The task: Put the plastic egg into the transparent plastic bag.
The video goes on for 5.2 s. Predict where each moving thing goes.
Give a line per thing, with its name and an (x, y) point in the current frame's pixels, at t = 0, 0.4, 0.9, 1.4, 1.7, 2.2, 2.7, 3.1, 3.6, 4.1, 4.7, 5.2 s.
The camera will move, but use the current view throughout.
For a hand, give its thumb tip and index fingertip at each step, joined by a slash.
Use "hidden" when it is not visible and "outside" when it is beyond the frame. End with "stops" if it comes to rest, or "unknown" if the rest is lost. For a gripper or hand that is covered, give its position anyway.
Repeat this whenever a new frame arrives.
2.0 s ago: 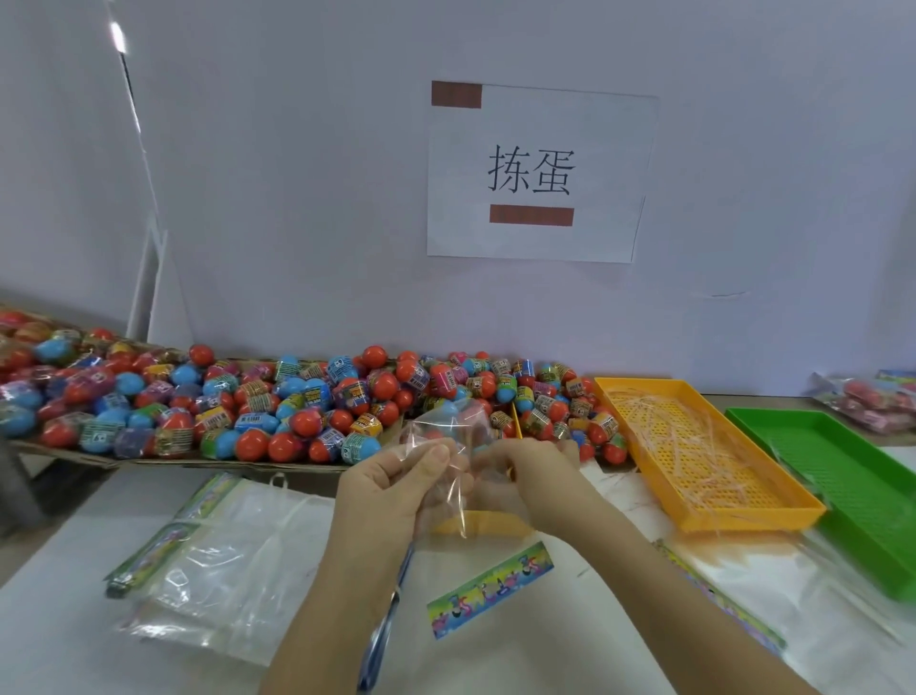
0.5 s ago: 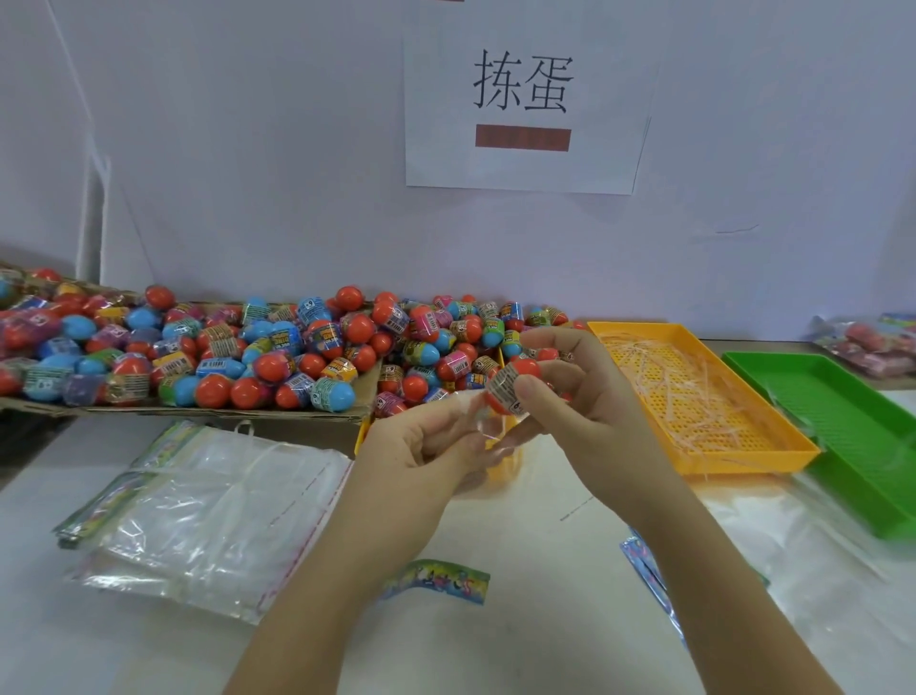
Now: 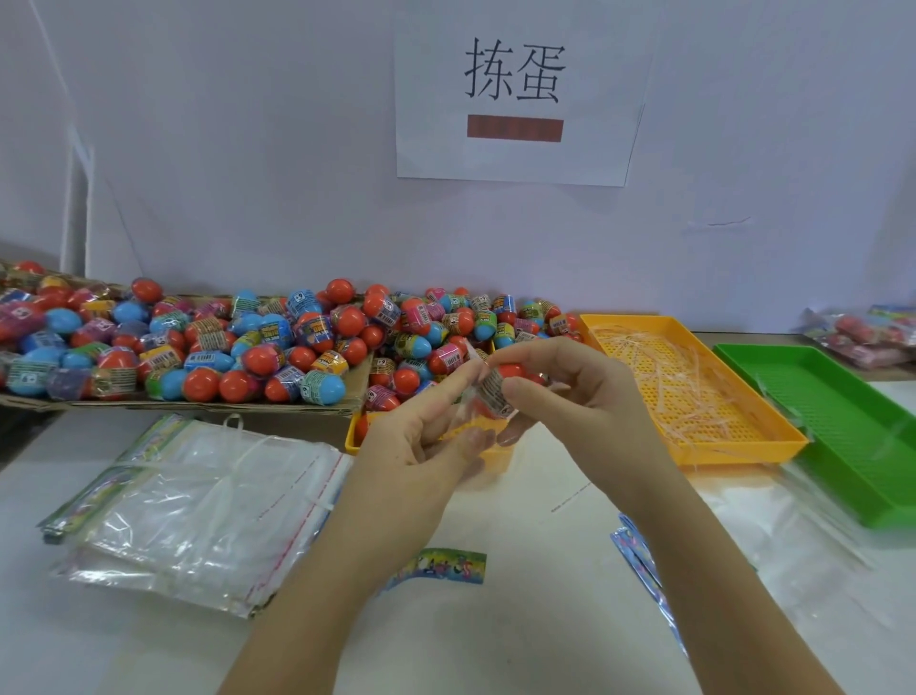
clear plastic bag with colorful header: (461, 466) (463, 475) (478, 464) (474, 445) (451, 431) (457, 385) (418, 374) (435, 384) (466, 383) (475, 409) (489, 398) (497, 394)
red egg with brown label: (501, 390) (480, 408) (477, 421) (463, 432) (444, 449) (435, 441) (384, 397) (402, 400) (423, 415) (437, 420) (442, 421) (447, 423)
blue egg with green label: hidden hidden hidden hidden hidden hidden hidden hidden (608, 306) (531, 340) (578, 343) (626, 317)
left hand: (492, 430)/(489, 352) (507, 436)/(485, 346) (449, 399)/(455, 346) (465, 409)/(482, 397) (445, 393)/(446, 379) (456, 415)/(456, 397) (408, 393)/(405, 370) (431, 419)/(403, 360) (466, 438)/(436, 376) (486, 446)/(453, 375) (488, 452)/(457, 373) (486, 454)/(460, 379)
right hand: (501, 383)/(494, 357) (482, 397)/(481, 382) (485, 402)/(481, 384) (475, 407)/(478, 389) (454, 448)/(454, 413) (461, 432)/(457, 414) (487, 366)/(484, 355) (458, 399)/(458, 383) (616, 328)/(616, 283) (541, 362)/(531, 318) (577, 363)/(574, 318) (604, 334)/(622, 275)

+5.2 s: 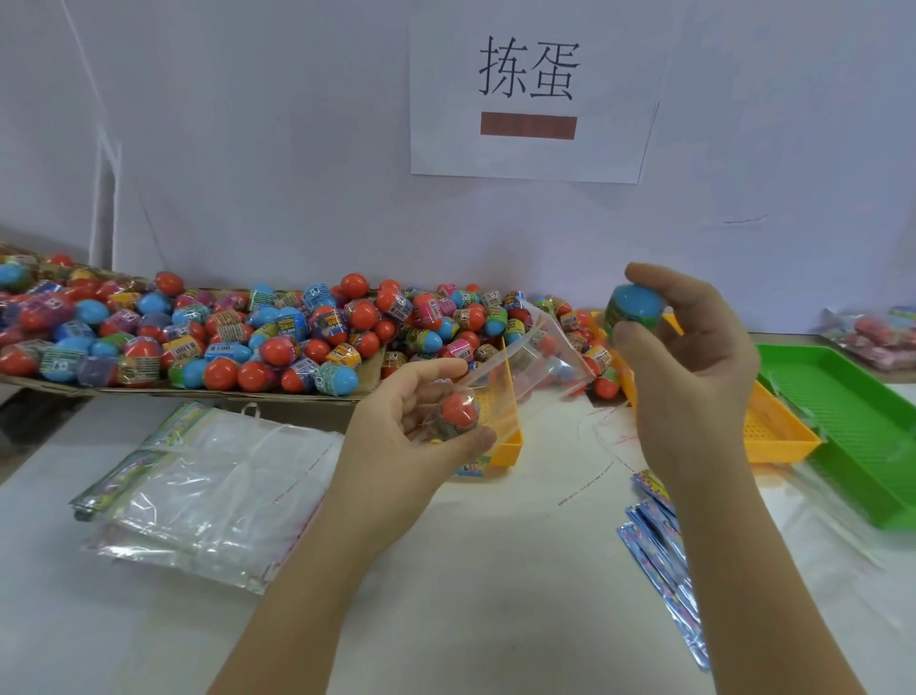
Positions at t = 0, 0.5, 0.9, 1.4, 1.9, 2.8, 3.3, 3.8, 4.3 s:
clear plastic bag with colorful header: (505, 387) (501, 393) (492, 391) (487, 387) (503, 380) (487, 403) (464, 405) (509, 385) (508, 383)
red egg with brown label: (457, 414) (457, 416) (450, 408) (449, 408) (456, 398) (456, 447) (455, 448) (474, 406) (465, 399)
blue egg with green label: (634, 312) (590, 315) (588, 344) (558, 363) (542, 357) (470, 399) (469, 400) (530, 387) (508, 397)
left hand: (493, 445)/(470, 371) (495, 444)/(470, 366) (493, 437)/(469, 361) (490, 435)/(471, 363) (497, 427)/(470, 356) (478, 396)/(485, 377) (448, 386)/(451, 392) (531, 457)/(495, 397) (519, 445)/(493, 388)
right hand: (612, 329)/(629, 271) (594, 317)/(620, 292) (590, 365)/(602, 334) (557, 369)/(534, 341) (659, 299)/(689, 246) (468, 381)/(464, 350) (455, 430)/(449, 374) (498, 415)/(499, 392) (501, 367)/(504, 381)

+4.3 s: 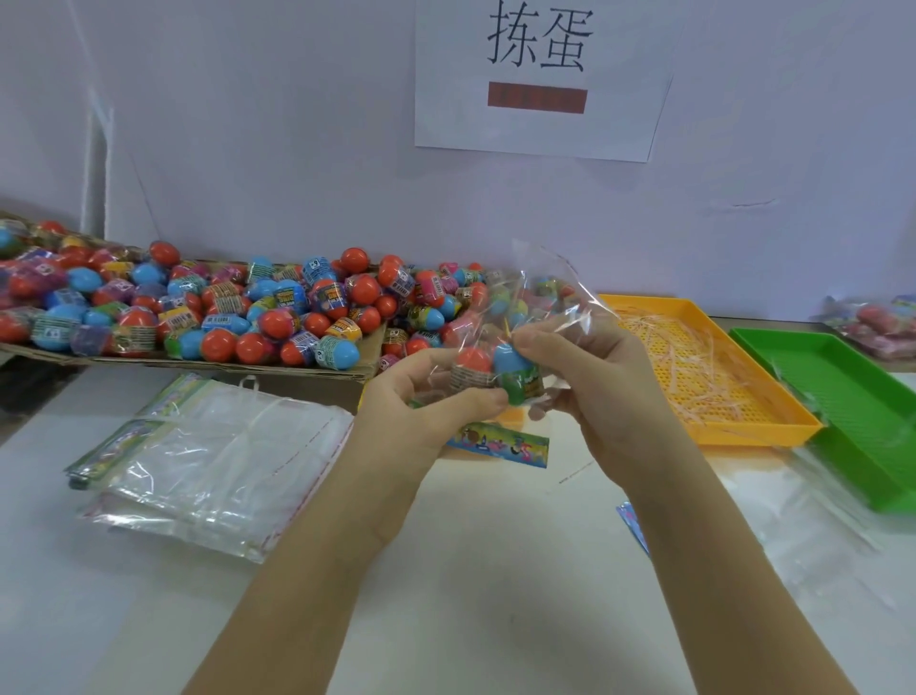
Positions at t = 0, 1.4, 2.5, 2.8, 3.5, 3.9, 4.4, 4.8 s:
clear plastic bag with colorful header: (515, 355) (490, 352) (448, 333) (463, 354) (362, 317) (375, 314) (450, 339) (476, 342)
red egg with brown label: (471, 371) (459, 345) (402, 353) (423, 370) (344, 357) (341, 338) (411, 365) (426, 372)
blue egg with green label: (515, 370) (503, 368) (462, 368) (473, 396) (390, 334) (398, 341) (453, 371) (469, 377)
red egg with yellow label: hidden hidden hidden hidden hidden hidden (505, 243) (529, 238)
left hand: (526, 418)/(500, 361) (471, 352)/(475, 340) (470, 362)/(459, 329) (506, 398)/(489, 348) (344, 309)/(342, 307) (387, 332)/(380, 301) (472, 391)/(456, 334) (490, 407)/(471, 336)
right hand: (508, 340)/(512, 353) (535, 314)/(528, 313) (489, 346)/(481, 342) (474, 353)/(469, 360) (478, 347)/(468, 332) (449, 348)/(456, 336) (486, 268)/(500, 209) (514, 243)/(529, 189)

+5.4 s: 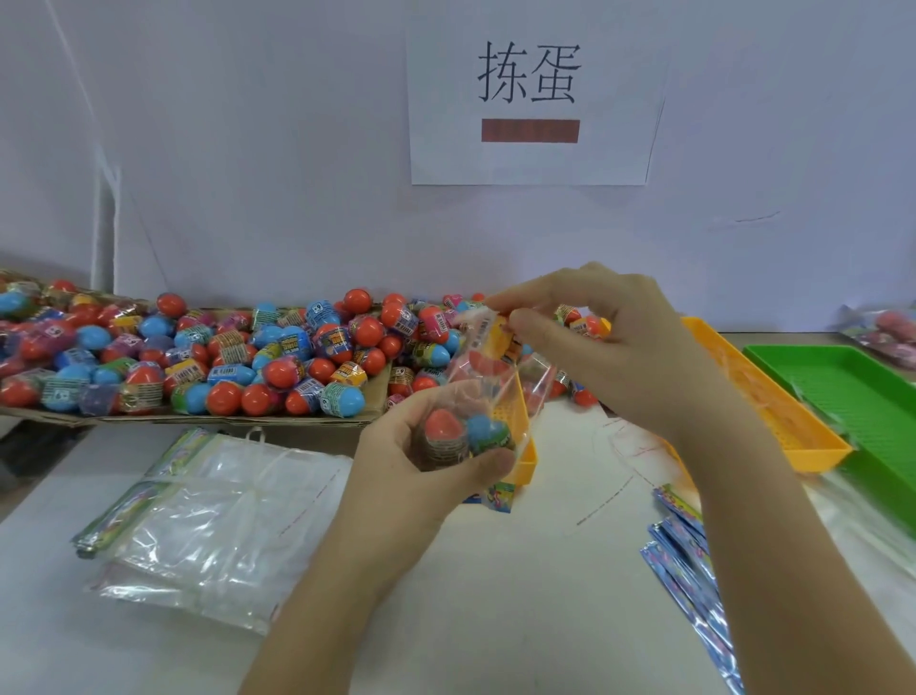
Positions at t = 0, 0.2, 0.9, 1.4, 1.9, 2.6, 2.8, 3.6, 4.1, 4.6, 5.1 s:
clear plastic bag with colorful header: (490, 404) (488, 402) (519, 426) (415, 404) (411, 417) (456, 414) (461, 419) (420, 395) (421, 408) (459, 433) (487, 458)
red egg with brown label: (444, 436) (444, 432) (491, 468) (400, 464) (392, 455) (433, 462) (438, 465) (406, 439) (405, 445) (427, 475) (468, 506)
blue egg with green label: (487, 436) (491, 433) (536, 458) (443, 436) (437, 434) (470, 450) (475, 454) (454, 419) (457, 428) (476, 472) (519, 496)
red egg with yellow label: (495, 342) (501, 334) (489, 401) (393, 414) (391, 410) (439, 409) (444, 413) (397, 399) (402, 397) (446, 434) (472, 460)
red egg with blue label: hidden hidden hidden hidden hidden (466, 319) (470, 332) (429, 370) (457, 384) (493, 424) (524, 445)
left hand: (517, 472)/(495, 394) (516, 470)/(497, 387) (536, 434)/(514, 403) (391, 376)/(409, 392) (394, 378)/(410, 380) (471, 406)/(457, 366) (470, 413)/(452, 363) (396, 384)/(397, 357) (415, 384)/(408, 353) (449, 405)/(461, 386) (416, 381)/(434, 359)
right hand: (500, 316)/(479, 309) (511, 303)/(503, 297) (515, 424)/(500, 414) (531, 367)/(515, 368) (460, 394)/(444, 372) (455, 319)/(456, 288) (463, 328)/(456, 310) (437, 376)/(442, 311) (421, 360)/(419, 367) (486, 379)/(467, 367) (493, 378)/(498, 354)

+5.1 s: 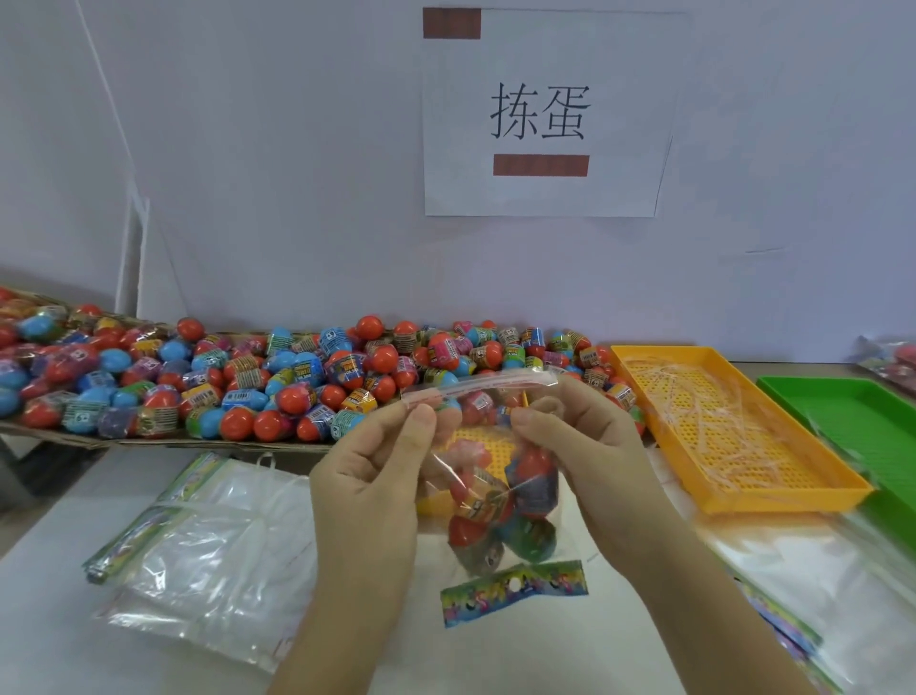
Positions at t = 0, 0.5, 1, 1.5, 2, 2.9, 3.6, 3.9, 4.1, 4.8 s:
clear plastic bag with colorful header: (495, 494) (495, 525) (500, 537) (509, 527) (515, 524) (515, 529) stops
red egg with brown label: (475, 543) (471, 565) (479, 576) (478, 574) (484, 561) stops
blue egg with green label: (527, 535) (514, 561) (519, 577) (528, 580) (531, 562) stops
red egg with yellow label: (479, 496) (494, 526) (501, 537) (499, 533) stops
red egg with blue label: (532, 481) (536, 523) (542, 539) (549, 531) (547, 516) stops
thin clear adhesive backing strip: (479, 383) (514, 391) (546, 398) (576, 406) (674, 387) (589, 442) (737, 408) (751, 453) hidden hidden
left hand: (425, 416)/(444, 393) (485, 445)/(499, 412) (486, 457)/(522, 441) (473, 451)/(504, 427) (463, 453)/(488, 432) (468, 457)/(494, 435) (470, 457)/(493, 437) (468, 458)/(492, 441) (465, 458)/(491, 442) (459, 451)/(488, 437)
right hand: (502, 411)/(507, 389) (489, 420)/(472, 416) (504, 409)/(497, 420) (603, 357)/(595, 376) (686, 392)/(654, 374) (590, 444)/(581, 442) (729, 409)/(733, 405) (750, 459)/(745, 455) (803, 464)/(748, 461) (752, 436)/(795, 339)

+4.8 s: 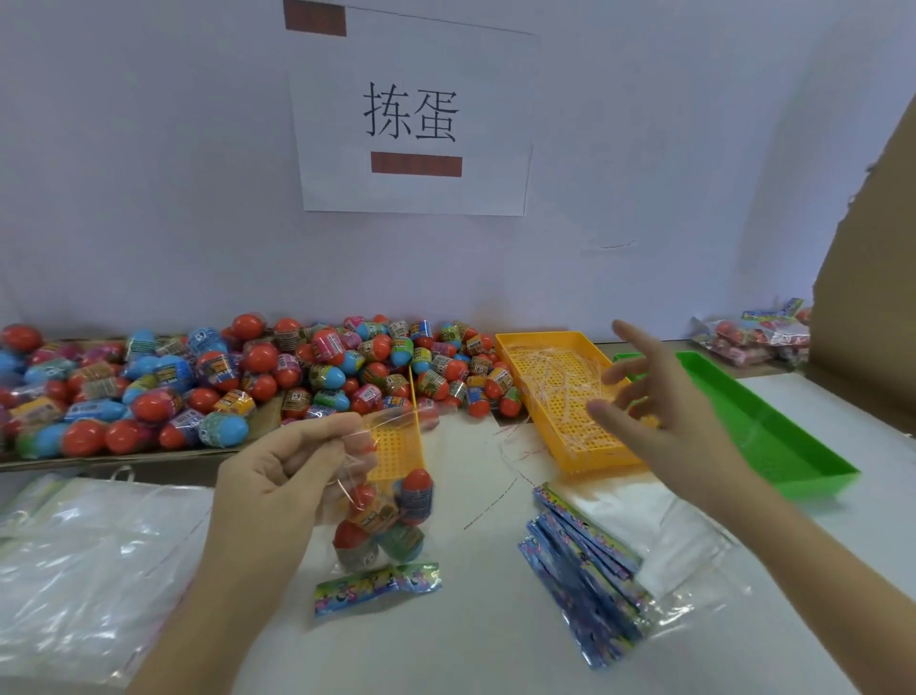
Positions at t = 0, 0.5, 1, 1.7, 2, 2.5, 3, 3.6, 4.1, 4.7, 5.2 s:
clear plastic bag with colorful header: (384, 509) (372, 500) (370, 480) (372, 472) (367, 473) (399, 472) (401, 522) (397, 531) (391, 535) (393, 514) (396, 512)
red egg with brown label: (355, 546) (338, 541) (339, 522) (342, 519) (333, 516) (365, 516) (363, 540) (361, 548) (351, 551) (355, 530) (359, 530)
blue egg with green label: (401, 539) (393, 537) (390, 518) (393, 518) (389, 516) (418, 510) (422, 533) (422, 544) (413, 546) (413, 528) (420, 526)
red egg with yellow label: (372, 509) (356, 481) (353, 468) (359, 466) (352, 464) (372, 462) (375, 482) (375, 489) (369, 500) (371, 477) (375, 468)
red egg with blue label: (415, 494) (406, 485) (401, 467) (407, 466) (401, 462) (423, 454) (429, 474) (434, 482) (427, 488) (427, 473) (436, 463)
left hand: (333, 441)/(358, 424) (339, 429)/(317, 387) (328, 429)/(352, 419) (323, 443)/(339, 419) (317, 439)/(329, 419) (323, 446)/(337, 411) (324, 458)/(351, 413) (332, 477)/(349, 481) (358, 484)/(343, 473) (350, 486)/(348, 449) (357, 498)/(346, 400)
right hand: (585, 402)/(609, 319) (374, 441)/(368, 446) (400, 434)/(387, 429) (418, 435)/(411, 430) (426, 437)/(414, 423) (449, 437)/(440, 414) (474, 440)/(470, 427) (485, 457)/(487, 448) (481, 460)/(480, 454) (486, 445)/(422, 374) (435, 477)/(411, 418)

